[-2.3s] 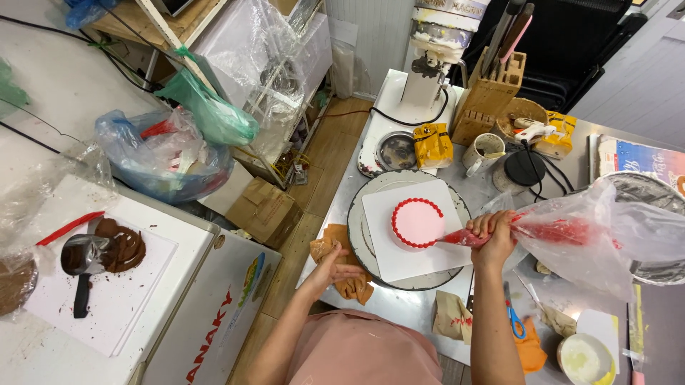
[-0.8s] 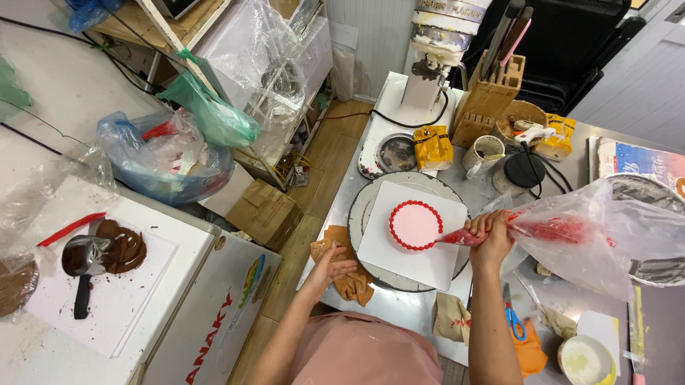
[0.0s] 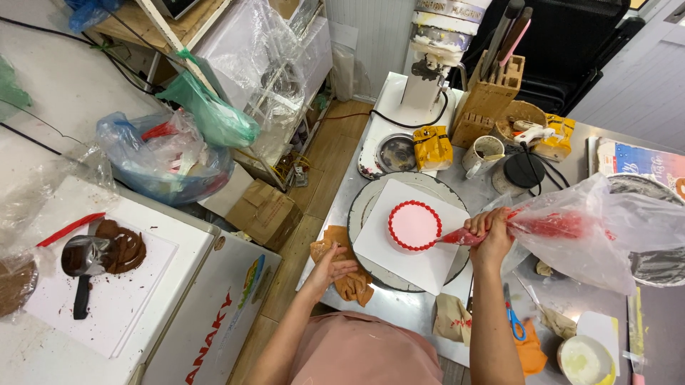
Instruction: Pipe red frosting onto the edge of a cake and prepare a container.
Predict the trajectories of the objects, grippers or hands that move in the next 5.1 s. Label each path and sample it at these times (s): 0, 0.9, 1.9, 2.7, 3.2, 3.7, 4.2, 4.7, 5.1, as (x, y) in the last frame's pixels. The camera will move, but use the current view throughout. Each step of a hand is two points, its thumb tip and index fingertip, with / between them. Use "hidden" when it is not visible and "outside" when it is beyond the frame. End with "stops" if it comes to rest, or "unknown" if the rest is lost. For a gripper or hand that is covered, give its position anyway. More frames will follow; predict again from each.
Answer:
piping bag of red frosting: (541, 226) (557, 239) (600, 296) (590, 299) (588, 294) (548, 258) (341, 228) (117, 334) outside
left hand: (332, 244)/(345, 249) (332, 242)/(345, 247) (327, 243)/(346, 241) (333, 251)/(349, 252) (327, 252)/(348, 251) (294, 266)/(313, 262) (212, 333)/(230, 320) outside/(135, 384) outside
right hand: (509, 207)/(490, 225) (534, 214)/(509, 229) (593, 270)/(566, 285) (573, 273)/(551, 286) (570, 267)/(547, 279) (514, 238)/(496, 255) (306, 234)/(309, 256) (132, 365)/(148, 349) outside

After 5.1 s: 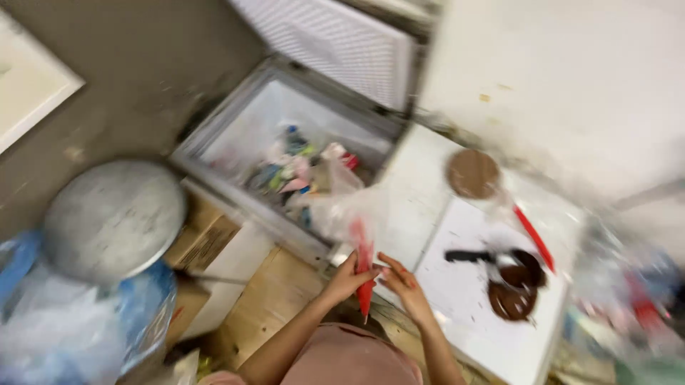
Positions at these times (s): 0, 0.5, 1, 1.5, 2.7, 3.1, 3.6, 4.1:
piping bag of red frosting: (361, 241) (249, 162) (260, 122) (247, 154) hidden hidden hidden hidden
left hand: (375, 272)/(370, 254) (281, 188)/(275, 182) (266, 158)/(260, 146) (282, 113)/(263, 77) (363, 311)/(372, 287) outside outside outside
right hand: (383, 272)/(377, 257) (376, 243)/(375, 239) (355, 238)/(361, 234) (350, 252)/(358, 244) outside outside outside outside

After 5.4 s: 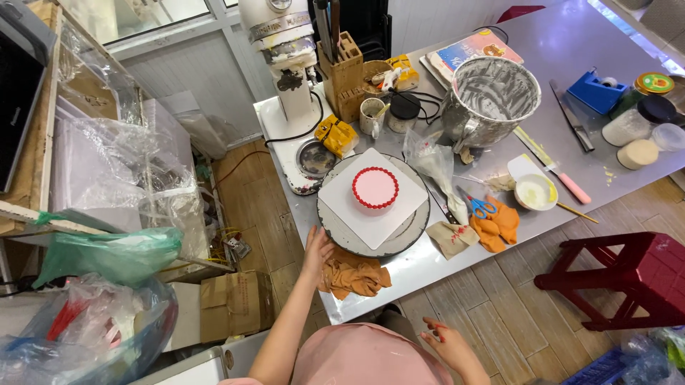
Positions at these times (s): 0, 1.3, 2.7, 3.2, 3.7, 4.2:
left hand: (321, 230)/(314, 226) (329, 240)/(337, 244) (332, 244)/(328, 242) (334, 259)/(334, 249) (388, 334)/(388, 326) (389, 291)/(381, 283)
right hand: (422, 333)/(426, 318) (413, 337)/(416, 323) (413, 342)/(415, 326) (415, 352)/(415, 333) (419, 327)/(412, 317) (479, 307)/(471, 292)

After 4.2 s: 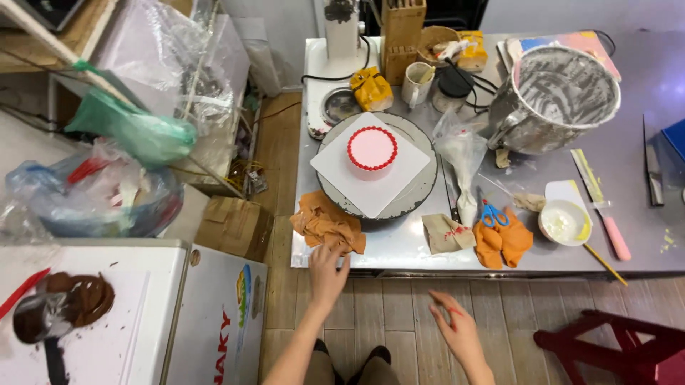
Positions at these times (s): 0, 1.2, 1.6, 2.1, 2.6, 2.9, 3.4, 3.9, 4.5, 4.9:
orange cloth: (327, 227) (290, 278) (286, 276) (316, 241) (317, 262) (298, 272) (332, 271) (331, 254) (335, 261) (332, 263)
left hand: (349, 258)/(345, 248) (292, 285)/(296, 277) (296, 233)/(291, 242) (285, 238)/(314, 227) (302, 265)/(315, 229) (302, 248)/(296, 231) (317, 285)/(310, 262) (252, 224)/(299, 220) (272, 237)/(280, 227) (277, 242)/(269, 214)
right hand: (430, 311)/(430, 293) (290, 298)/(291, 291) (286, 307)/(294, 284) (293, 291)/(291, 265) (311, 290)/(335, 253) (323, 282)/(325, 272) (358, 272)/(361, 271) (406, 270)/(396, 247) (415, 283)/(424, 276) (400, 284)/(408, 267)

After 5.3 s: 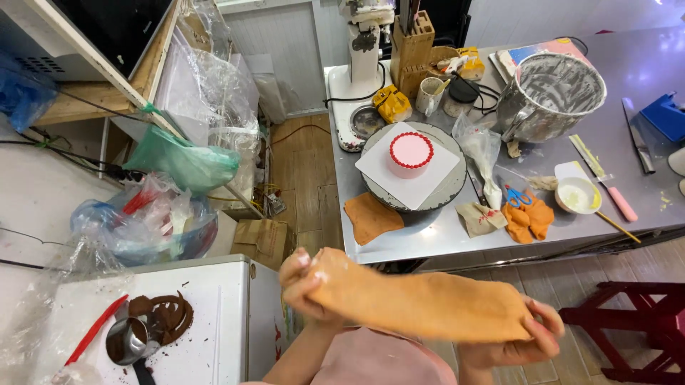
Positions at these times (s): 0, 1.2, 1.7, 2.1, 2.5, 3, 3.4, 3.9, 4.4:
orange cloth: (420, 302) (369, 259) (413, 281) (365, 254) (365, 229) (368, 223) stops
steel sliding cabinet door: hidden hidden hidden hidden hidden (520, 257) (520, 257) (480, 251) (472, 248)
left hand: (348, 264)/(331, 265) (368, 249)/(375, 242) (411, 289)/(403, 285) (379, 244)/(365, 234) (372, 223)/(361, 222) (395, 264)/(377, 240) (411, 291)/(405, 276) (413, 266)/(415, 257) (423, 254)/(418, 259)
right hand: (495, 303)/(519, 310) (420, 260)/(409, 241) (390, 304)/(389, 285) (426, 302)/(440, 261) (427, 327)/(433, 295) (468, 343)/(466, 315) (475, 279)/(476, 269) (383, 259)/(381, 253) (388, 260)/(388, 250)

